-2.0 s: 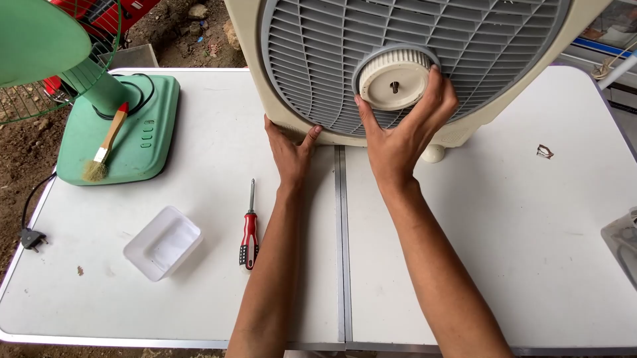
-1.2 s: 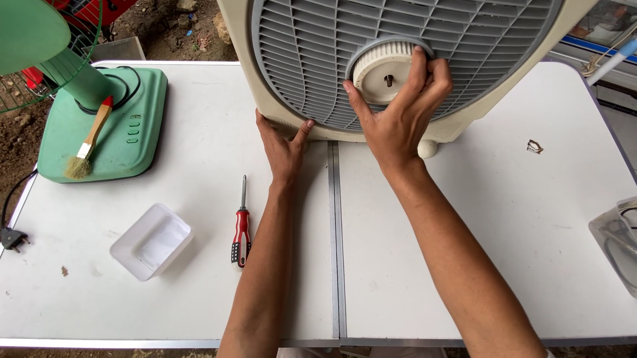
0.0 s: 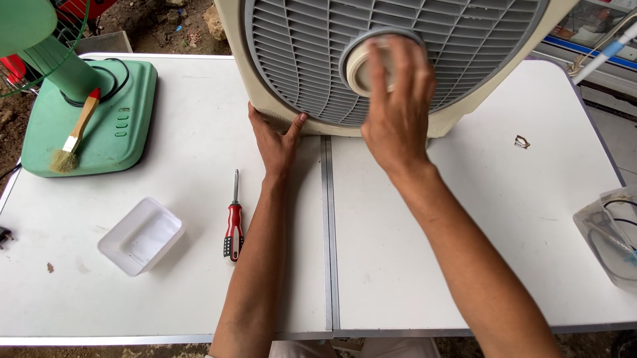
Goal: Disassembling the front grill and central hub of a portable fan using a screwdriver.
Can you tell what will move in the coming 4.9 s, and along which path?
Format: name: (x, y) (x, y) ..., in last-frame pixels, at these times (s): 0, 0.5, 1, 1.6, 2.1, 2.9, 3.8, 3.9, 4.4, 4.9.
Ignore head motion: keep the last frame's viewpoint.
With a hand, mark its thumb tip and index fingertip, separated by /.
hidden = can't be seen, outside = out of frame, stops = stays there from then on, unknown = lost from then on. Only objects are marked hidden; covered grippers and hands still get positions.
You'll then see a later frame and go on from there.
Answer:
cream ribbed hub knob: (378, 68) (383, 68) (380, 67) (381, 69) (383, 69) (382, 71) (381, 69) (377, 76) (374, 68) (408, 123)
right hand: (391, 92)/(371, 43) (367, 92)/(370, 88) (350, 135)/(324, 115) (433, 89)/(391, 100) (427, 104)/(375, 109) (451, 94)/(398, 97) (519, 124)/(479, 103) (462, 113)/(430, 116) (414, 46)/(364, 74) (373, 139)/(438, 98)

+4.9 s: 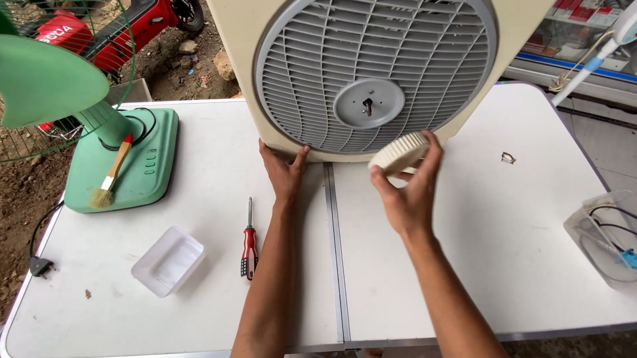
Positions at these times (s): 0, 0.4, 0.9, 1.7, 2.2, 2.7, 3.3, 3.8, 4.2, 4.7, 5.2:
cream ribbed hub knob: (399, 154) (437, 205) (446, 205) stops
red-handled screwdriver: (249, 241) (249, 241) (249, 241) (337, 239) (380, 244) (406, 213) (392, 167) (392, 161) (395, 159) (403, 158) (402, 158)
left hand: (311, 145)/(266, 133) (309, 146)/(266, 136) (313, 163)/(281, 148) (331, 219)/(317, 192) (358, 194)/(368, 188) (357, 141)/(382, 143) (370, 104)/(388, 108) (367, 108)/(387, 107) (367, 109)/(387, 114) (372, 106)/(391, 115) (374, 106)/(396, 116)
right hand: (370, 169)/(424, 131) (415, 216)/(447, 189) (398, 149)/(430, 125) (348, 255)/(356, 231) (394, 258)/(384, 250) (408, 242)/(403, 213) (392, 190)/(390, 171) (391, 188)/(391, 166) (397, 185)/(394, 164) (404, 186)/(404, 164) (403, 185)/(402, 163)

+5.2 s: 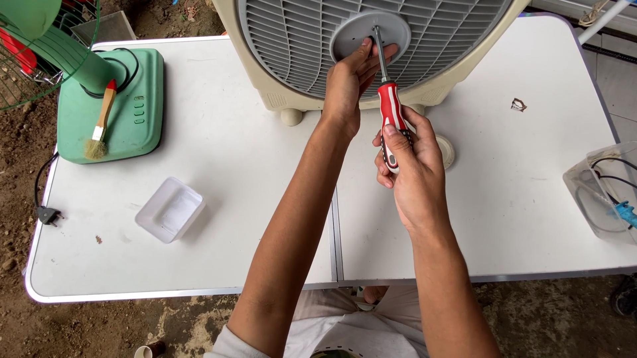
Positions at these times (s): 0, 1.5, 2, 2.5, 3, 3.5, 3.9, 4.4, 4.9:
left hand: (363, 42)/(389, 54) (360, 45)/(385, 51) (360, 44)/(386, 50) (362, 44)/(385, 55) (361, 44)/(380, 59) (362, 41)/(383, 52) (363, 44)/(383, 51) (364, 45)/(367, 56) (381, 75)/(398, 87)
right hand: (391, 132)/(391, 108) (386, 131)/(386, 109) (387, 134)/(385, 112) (390, 133)/(387, 111) (384, 134)/(402, 92) (369, 129)/(393, 98) (394, 119)/(379, 107) (385, 139)/(389, 109) (398, 138)/(402, 107)

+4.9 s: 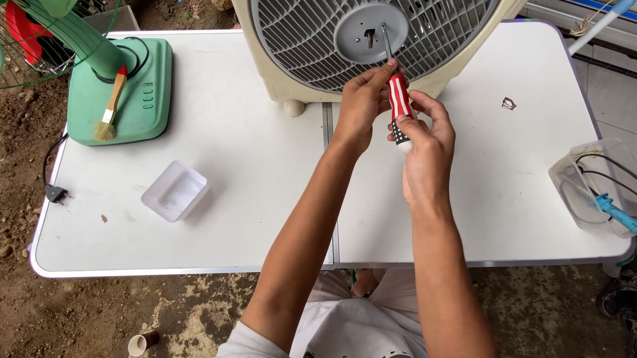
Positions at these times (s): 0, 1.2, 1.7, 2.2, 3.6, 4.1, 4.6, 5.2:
red-handled screwdriver: (397, 89) (381, 98) (399, 94) (403, 92) (382, 104) stops
small metal screw: (383, 25) (383, 25) (385, 31) (381, 30) hidden (378, 36) stops
left hand: (390, 63)/(404, 76) (368, 56)/(364, 35) (366, 57)/(370, 24) (374, 48)/(370, 31) (373, 49)/(372, 22) (361, 44)/(376, 57) (368, 43)/(377, 58) (372, 38)/(370, 73)
right hand: (403, 121)/(408, 94) (374, 137)/(373, 113) (392, 131)/(408, 102) (401, 129)/(416, 103) (390, 127)/(374, 115) (392, 130)/(381, 120) (376, 138)/(392, 122) (373, 139)/(375, 126)

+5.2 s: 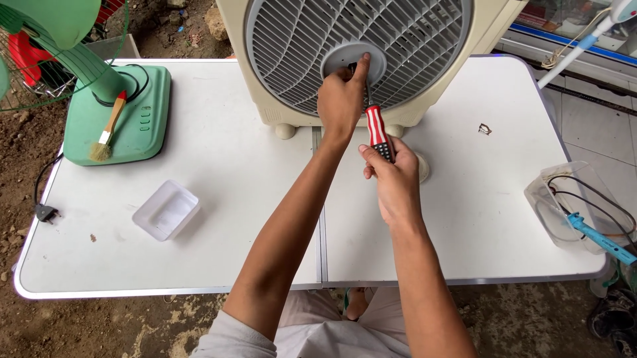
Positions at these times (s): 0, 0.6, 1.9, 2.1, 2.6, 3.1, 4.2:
left hand: (364, 60)/(362, 91) (356, 69)/(350, 86) (360, 74)/(366, 62) (362, 73)/(367, 60) (364, 72)/(366, 63) (363, 71)/(365, 62) (362, 74)/(371, 60)
right hand: (365, 150)/(366, 139) (374, 150)/(373, 140) (391, 140)/(366, 130) (370, 142)/(364, 139) (368, 141)/(360, 135) (366, 144)/(361, 136) (387, 145)/(369, 130)

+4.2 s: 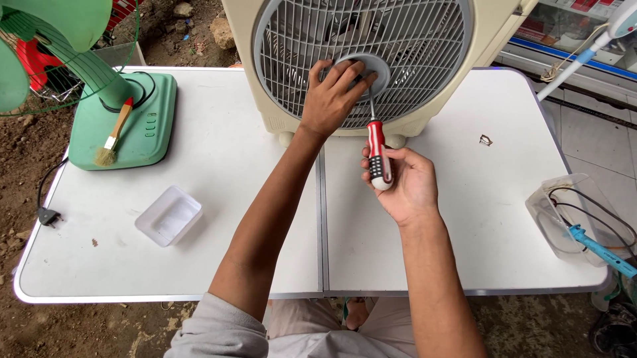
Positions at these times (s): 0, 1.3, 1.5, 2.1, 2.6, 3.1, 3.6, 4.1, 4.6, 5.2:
red-handled screwdriver: (375, 135) (377, 134) (377, 134) (377, 133) (382, 134) (383, 141) (418, 169) (459, 195) (452, 182) (434, 172)
small metal screw: hidden hidden hidden (373, 79) (373, 80) (376, 84) (370, 148) (394, 162) (398, 154) (403, 145)
left hand: (365, 85)/(374, 72) (369, 79)/(371, 73) (370, 79)/(369, 73) (369, 76)/(369, 71) (367, 73)/(369, 70) (376, 76)/(370, 73) (370, 146)/(367, 144) (392, 168)/(393, 163) (397, 158)/(398, 150) (399, 150)/(396, 141)
right hand: (391, 154)/(372, 139) (391, 152)/(372, 137) (380, 144)/(372, 139) (397, 151)/(372, 136) (395, 147)/(373, 138) (394, 159)/(374, 143) (421, 184)/(410, 169) (453, 208)/(460, 197) (443, 195)/(456, 184) (412, 180)/(429, 180)

